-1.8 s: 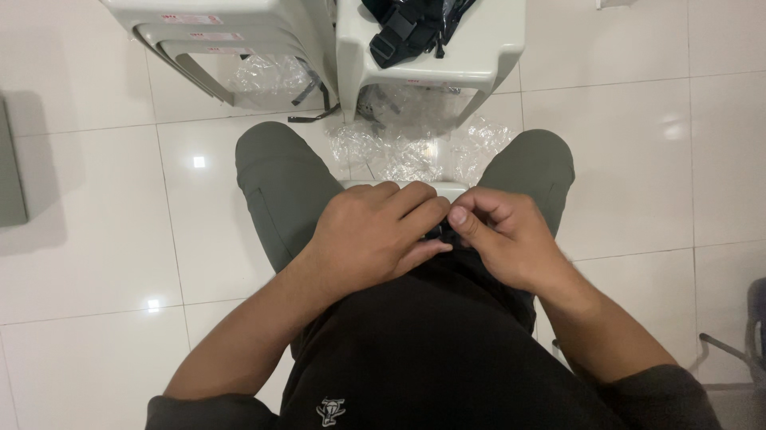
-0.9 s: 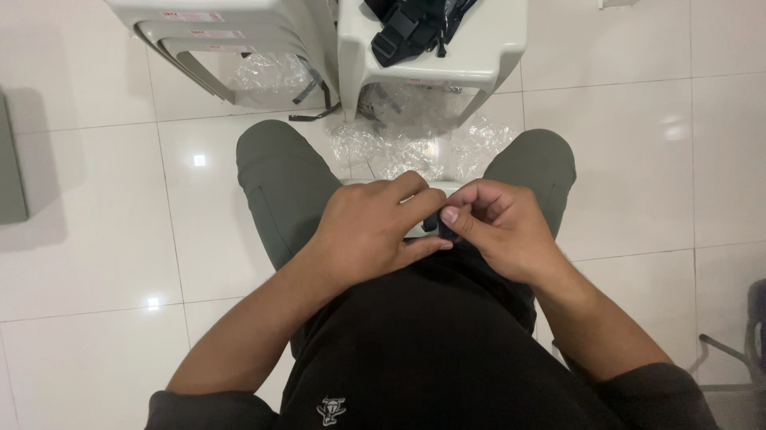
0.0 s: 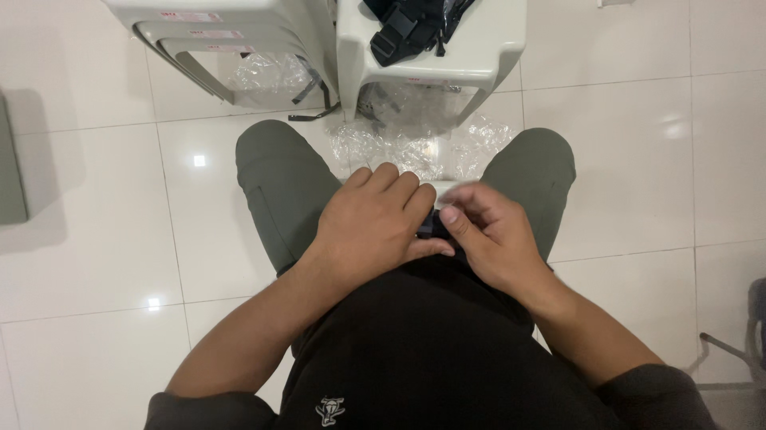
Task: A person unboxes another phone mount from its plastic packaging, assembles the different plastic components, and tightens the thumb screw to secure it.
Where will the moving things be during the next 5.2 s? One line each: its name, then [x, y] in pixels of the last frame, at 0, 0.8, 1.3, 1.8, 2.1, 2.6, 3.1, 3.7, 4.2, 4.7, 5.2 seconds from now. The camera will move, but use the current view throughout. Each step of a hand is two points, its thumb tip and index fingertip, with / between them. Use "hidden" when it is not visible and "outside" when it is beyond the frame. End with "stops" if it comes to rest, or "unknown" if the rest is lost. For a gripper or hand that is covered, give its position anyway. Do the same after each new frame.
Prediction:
black phone holder clamp: [427, 225] [424, 223] [427, 222] [427, 224] [423, 221] [414, 224] [413, 228] [405, 214] [412, 208] [415, 221] [411, 237]
left hand: [447, 253]/[425, 196] [439, 243]/[419, 193] [442, 244]/[418, 196] [438, 251]/[418, 198] [435, 247]/[416, 197] [428, 258]/[416, 199] [432, 260]/[406, 211] [428, 262]/[407, 194] [441, 241]/[433, 182] [440, 251]/[457, 212] [439, 272]/[455, 230]
right hand: [449, 208]/[445, 208] [436, 214]/[436, 224] [445, 209]/[445, 228] [447, 204]/[443, 233] [435, 218]/[437, 210] [427, 228]/[435, 212] [428, 223]/[430, 229] [437, 227]/[422, 211] [454, 209]/[448, 197] [449, 232]/[452, 216] [446, 256]/[449, 229]

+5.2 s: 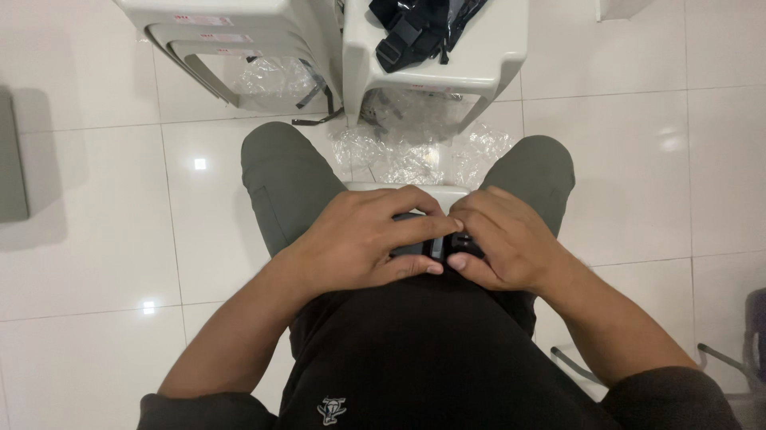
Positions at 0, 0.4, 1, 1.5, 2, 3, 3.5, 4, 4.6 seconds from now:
black phone holder clamp: [414, 236] [416, 241] [416, 233] [414, 213] [415, 219] [443, 117] [453, 80] [484, 121] [493, 210]
black strap with mounting base: [410, 33] [410, 33] [410, 33] [410, 33] [410, 33] [410, 33] [411, 4] [417, 78] [427, 189]
left hand: [442, 270]/[458, 229] [446, 268]/[463, 220] [442, 256]/[456, 217] [440, 241]/[447, 179] [440, 237]/[444, 194] [399, 21]/outside outside/[396, 2] [402, 71]/[376, 80] [426, 191]/[377, 162]
right hand: [449, 255]/[451, 230] [455, 245]/[458, 244] [455, 232]/[454, 235] [449, 220]/[447, 197] [445, 216]/[445, 205] [447, 108]/[459, 94] [461, 73]/[457, 58] [464, 141]/[475, 88] [478, 218]/[478, 167]

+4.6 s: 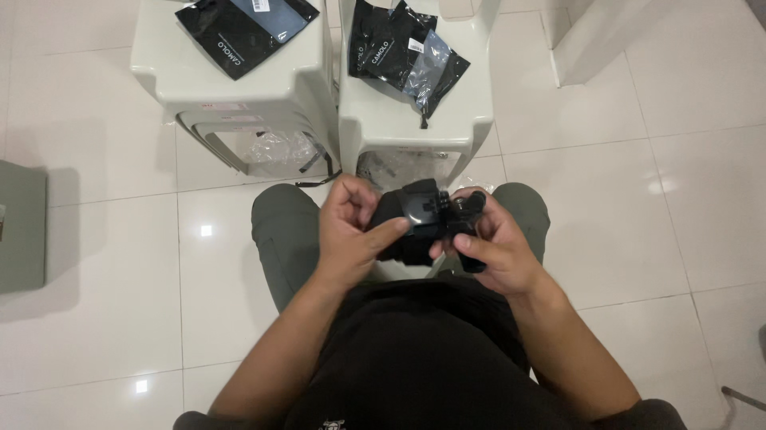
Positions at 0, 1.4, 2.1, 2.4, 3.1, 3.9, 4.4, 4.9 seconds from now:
black phone holder clamp: [468, 235] [483, 199] [472, 206] [466, 212] [447, 212] [442, 177] [440, 180] [436, 180]
black strap with mounting base: [409, 219] [405, 223] [414, 238] [408, 235] [403, 237] [404, 249] stops
left hand: [408, 220]/[367, 199] [410, 220]/[408, 197] [422, 240]/[429, 211] [433, 251]/[430, 222] [422, 239]/[417, 215] [414, 216]/[416, 218] [411, 215]/[422, 207] [409, 216]/[419, 215]
right hand: [456, 242]/[453, 201] [490, 195]/[499, 179] [471, 198]/[470, 180] [464, 208]/[462, 191] [440, 214]/[443, 186] [438, 210]/[450, 125] [433, 212]/[438, 142] [430, 216]/[433, 145]

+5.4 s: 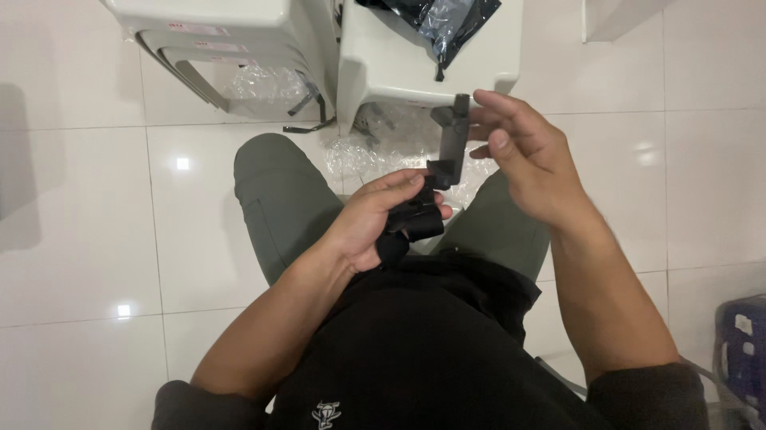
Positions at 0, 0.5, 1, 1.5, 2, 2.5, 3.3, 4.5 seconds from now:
black phone holder clamp: [451, 143] [455, 162] [436, 143] [410, 80] [406, 64] [408, 93] [419, 132] [425, 145]
black strap with mounting base: [410, 222] [415, 230] [409, 213] [399, 137] [398, 122] [399, 175] [404, 208] [407, 216]
black thumb screw: [439, 72] [439, 72] [439, 72] [439, 72] [442, 70] [424, 136] [427, 195] [432, 205]
left hand: [423, 181]/[435, 178] [426, 193]/[441, 193] [414, 174]/[427, 175] [401, 104]/[410, 108] [396, 88]/[406, 94] [394, 134]/[407, 132] [401, 172]/[408, 158] [404, 184]/[404, 165]
right hand: [495, 132]/[476, 96] [478, 118]/[450, 113] [448, 161]/[451, 143] [443, 94]/[443, 81] [441, 86]/[441, 77] [440, 155]/[431, 150] [440, 201]/[435, 204] [447, 207]/[438, 210]

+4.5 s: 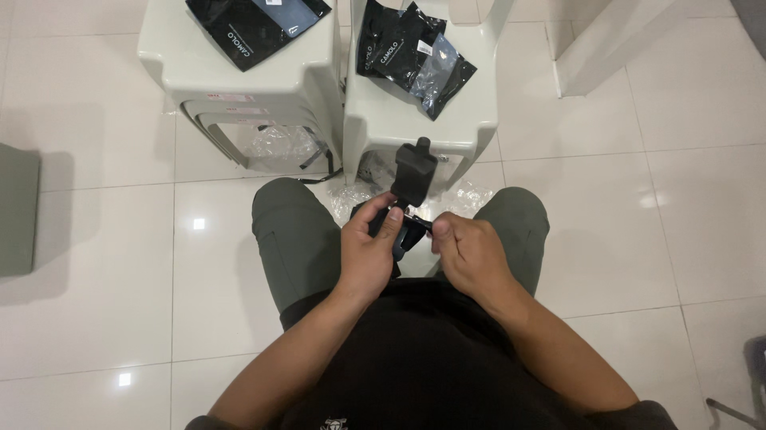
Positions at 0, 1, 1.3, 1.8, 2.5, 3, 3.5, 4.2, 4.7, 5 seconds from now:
right hand: [434, 223]/[429, 230] [431, 215]/[435, 232] [425, 226]/[434, 216] [435, 214]/[433, 233] [434, 221]/[436, 229] [433, 222]/[430, 222] [421, 233]/[433, 225] [423, 233]/[434, 227] [439, 229]/[432, 235] [440, 221]/[436, 244]

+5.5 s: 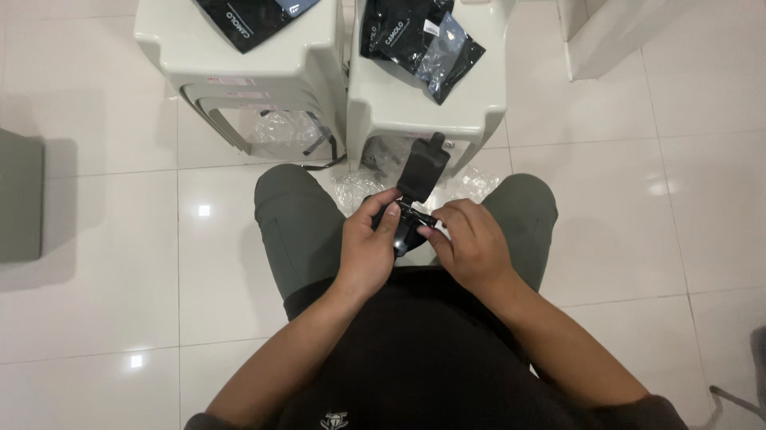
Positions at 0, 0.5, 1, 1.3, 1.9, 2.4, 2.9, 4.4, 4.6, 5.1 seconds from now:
black phone holder clamp: [423, 168] [424, 170] [425, 171] [422, 171] [427, 173] [443, 188] [454, 187] [441, 198] stops
black thumb screw: [425, 219] [423, 219] [423, 220] [423, 222] [421, 221] [422, 229] [436, 237] [420, 239] [418, 237] [423, 245]
left hand: [394, 203]/[400, 189] [395, 204]/[401, 189] [394, 204]/[401, 189] [393, 203]/[400, 188] [395, 207]/[397, 188] [399, 218]/[398, 200] [412, 229]/[417, 201] [394, 223]/[405, 189] [390, 220]/[401, 188] [405, 235]/[415, 193]
right hand: [419, 228]/[435, 216] [434, 209]/[432, 223] [414, 232]/[433, 214] [420, 225]/[430, 230] [442, 197]/[446, 182] [436, 197]/[448, 201] [455, 192]/[448, 206] [456, 198]/[468, 173] [454, 209]/[474, 179] [467, 189]/[465, 171]

